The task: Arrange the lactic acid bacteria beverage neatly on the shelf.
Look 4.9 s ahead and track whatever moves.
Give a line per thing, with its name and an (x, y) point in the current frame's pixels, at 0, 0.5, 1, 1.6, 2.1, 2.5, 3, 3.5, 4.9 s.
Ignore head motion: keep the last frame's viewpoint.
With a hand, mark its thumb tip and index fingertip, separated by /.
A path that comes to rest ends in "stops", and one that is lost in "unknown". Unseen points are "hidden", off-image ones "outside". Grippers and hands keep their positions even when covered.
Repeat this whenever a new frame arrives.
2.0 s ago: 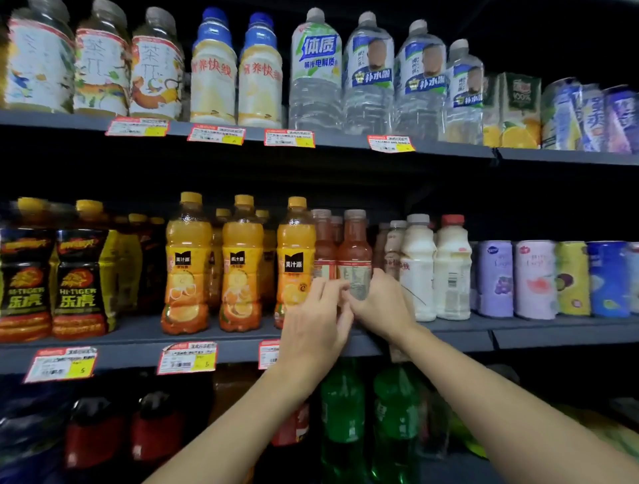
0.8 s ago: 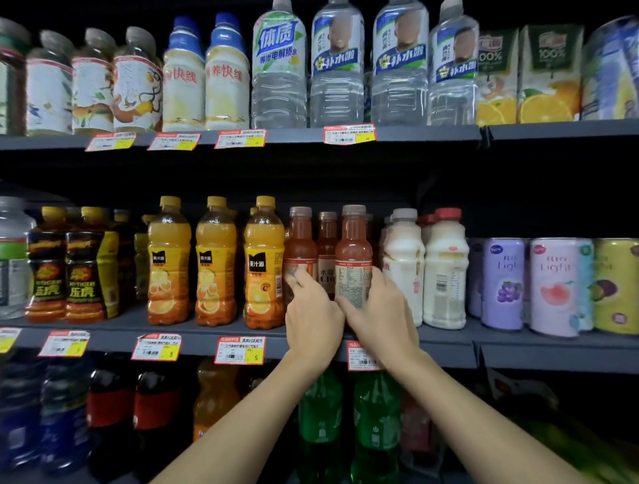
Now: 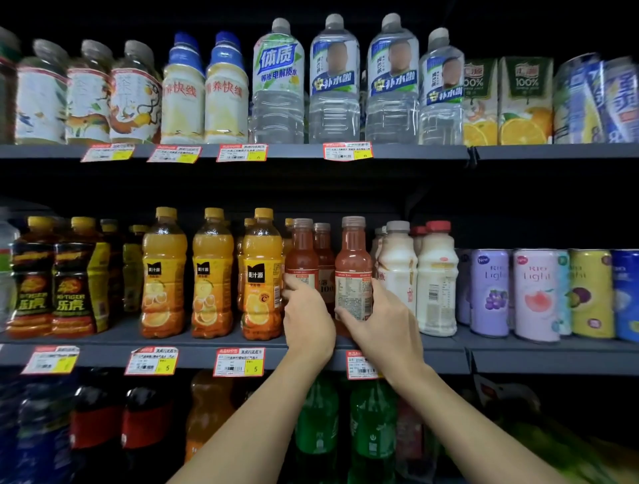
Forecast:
pink C100 juice bottle: (302, 273) (312, 276) stops
left hand: (319, 307)/(286, 275) (327, 308)/(300, 284) (331, 309)/(294, 282) (331, 312)/(291, 290) (330, 313)/(301, 302) (325, 314)/(301, 303) (326, 318)/(296, 305) (320, 316)/(301, 315) (330, 315)/(298, 308)
right hand: (338, 305)/(360, 288) (341, 306)/(359, 291) (342, 305)/(362, 288) (344, 310)/(372, 287) (347, 313)/(369, 295) (341, 315)/(373, 299) (348, 315)/(373, 294) (348, 318)/(366, 298) (341, 323)/(372, 307)

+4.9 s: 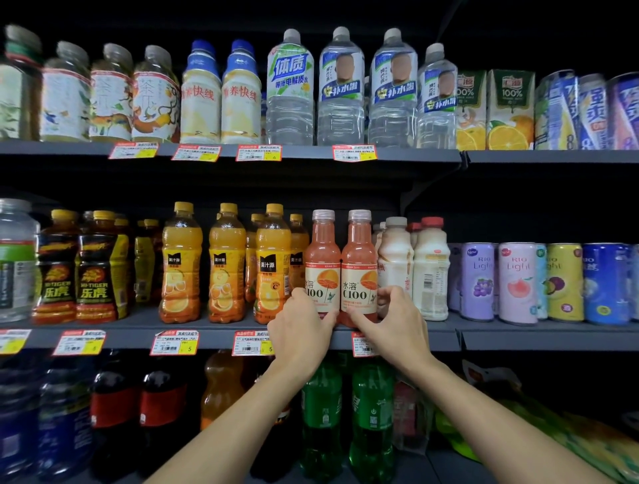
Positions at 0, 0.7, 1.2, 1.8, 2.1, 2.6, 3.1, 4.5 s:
white drink bottle with red cap: (431, 269) (431, 269) (434, 270) (433, 269) (434, 270) (448, 272) stops
left hand: (336, 301)/(307, 295) (338, 305)/(303, 287) (415, 303)/(391, 299) (400, 301)/(388, 299) (407, 300)/(392, 300) (416, 311)/(399, 310) (423, 303)/(394, 302) (418, 302)/(387, 302)
right hand: (347, 307)/(374, 293) (347, 306)/(373, 292) (422, 297)/(444, 297) (417, 298)/(442, 304) (420, 298)/(442, 302) (437, 309)/(444, 305) (432, 307)/(449, 304) (433, 297)/(470, 298)

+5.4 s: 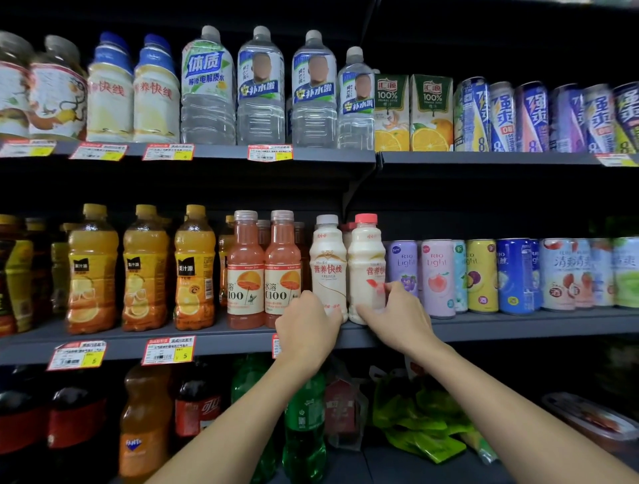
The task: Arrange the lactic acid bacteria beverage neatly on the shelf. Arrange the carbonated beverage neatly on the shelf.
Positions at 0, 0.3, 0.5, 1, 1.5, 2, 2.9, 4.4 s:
left hand: (333, 302)/(314, 306) (337, 302)/(314, 305) (337, 302)/(314, 305) (338, 302)/(315, 304) (340, 300)/(314, 305) (318, 305)/(312, 302) (251, 446)/(226, 422) (267, 465)/(248, 428)
right hand: (358, 304)/(380, 292) (362, 302)/(387, 288) (361, 303)/(385, 289) (360, 303)/(388, 287) (358, 305)/(387, 286) (366, 318)/(379, 301) (287, 453)/(319, 424) (302, 467)/(329, 430)

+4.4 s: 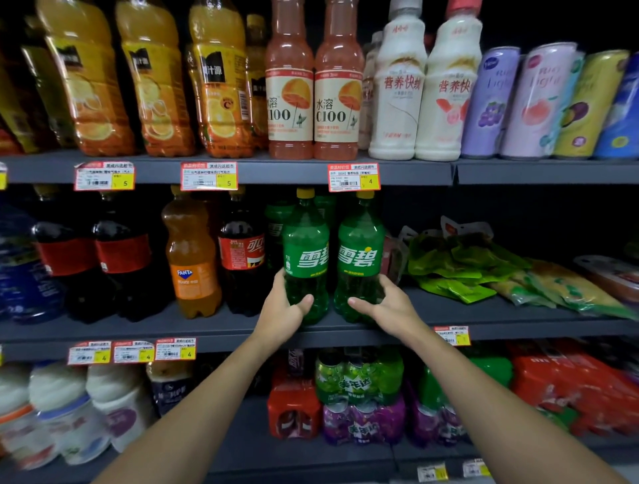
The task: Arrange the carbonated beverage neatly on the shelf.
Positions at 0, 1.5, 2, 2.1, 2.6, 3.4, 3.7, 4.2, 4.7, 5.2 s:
green Sprite bottle: (306, 259) (295, 257) (295, 256) (295, 256) (295, 256) (297, 250) (297, 250) (296, 256) stops
green Sprite bottle: (359, 257) (344, 255) (344, 253) (344, 254) (344, 254) (348, 248) (348, 250) (347, 256) stops
left hand: (314, 296)/(292, 267) (303, 301)/(275, 276) (301, 300)/(273, 280) (283, 299)/(262, 282) (199, 297)/(168, 282) (308, 295)/(274, 287) (306, 296)/(276, 290) (313, 298)/(275, 295) (311, 297)/(279, 297) (273, 275)/(260, 274)
right hand: (347, 299)/(369, 274) (332, 298)/(354, 273) (332, 299)/(362, 276) (332, 293)/(363, 277) (240, 305)/(265, 289) (331, 296)/(361, 278) (333, 296)/(360, 278) (326, 304)/(354, 282) (331, 307)/(354, 283) (331, 285)/(368, 275)

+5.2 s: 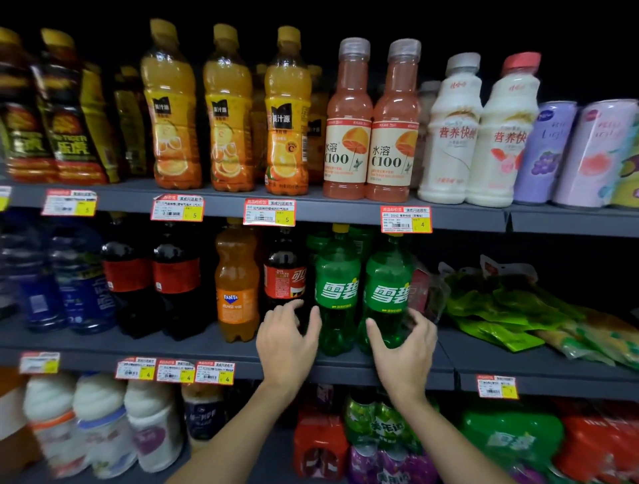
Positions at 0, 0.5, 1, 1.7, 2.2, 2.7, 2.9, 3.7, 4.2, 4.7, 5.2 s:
left hand: (316, 308)/(300, 305) (241, 310)/(208, 296) (249, 317)/(220, 302) (249, 326)/(220, 310) (245, 331)/(218, 311) (239, 330)/(214, 307) (237, 332)/(225, 316) (246, 330)/(214, 308) (248, 332)/(217, 308) (246, 348)/(221, 303) (236, 325)/(224, 298)
right hand: (371, 321)/(408, 313) (270, 337)/(296, 315) (256, 325)/(304, 316) (254, 334)/(299, 325) (256, 330)/(303, 317) (258, 333)/(306, 314) (257, 334)/(305, 309) (259, 331)/(307, 317) (262, 328)/(310, 308) (270, 353)/(306, 325) (270, 323)/(310, 312)

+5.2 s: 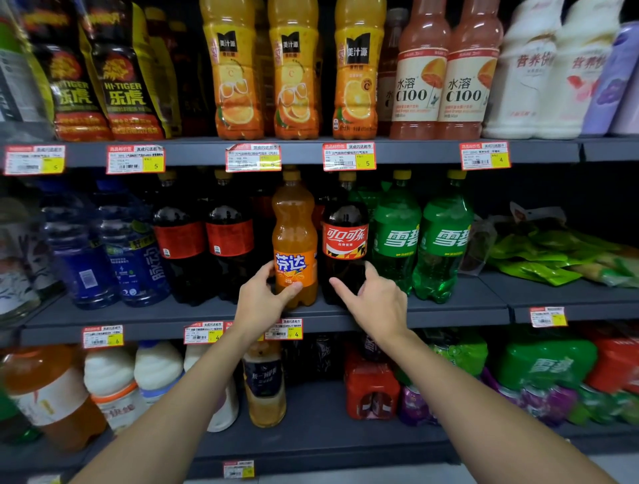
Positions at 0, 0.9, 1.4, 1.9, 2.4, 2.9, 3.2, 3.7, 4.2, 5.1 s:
left hand: (300, 282)/(280, 258) (296, 280)/(274, 259) (204, 273)/(161, 262) (205, 273)/(174, 270) (201, 272)/(168, 266) (197, 278)/(171, 266) (198, 280)/(166, 263) (193, 289)/(167, 263) (193, 290)/(164, 263) (204, 290)/(174, 268)
right hand: (335, 276)/(367, 265) (331, 280)/(354, 274) (224, 284)/(263, 257) (214, 282)/(252, 271) (207, 285)/(255, 266) (204, 290)/(258, 267) (221, 287)/(259, 263) (216, 294)/(257, 269) (212, 295)/(258, 273) (219, 296)/(256, 272)

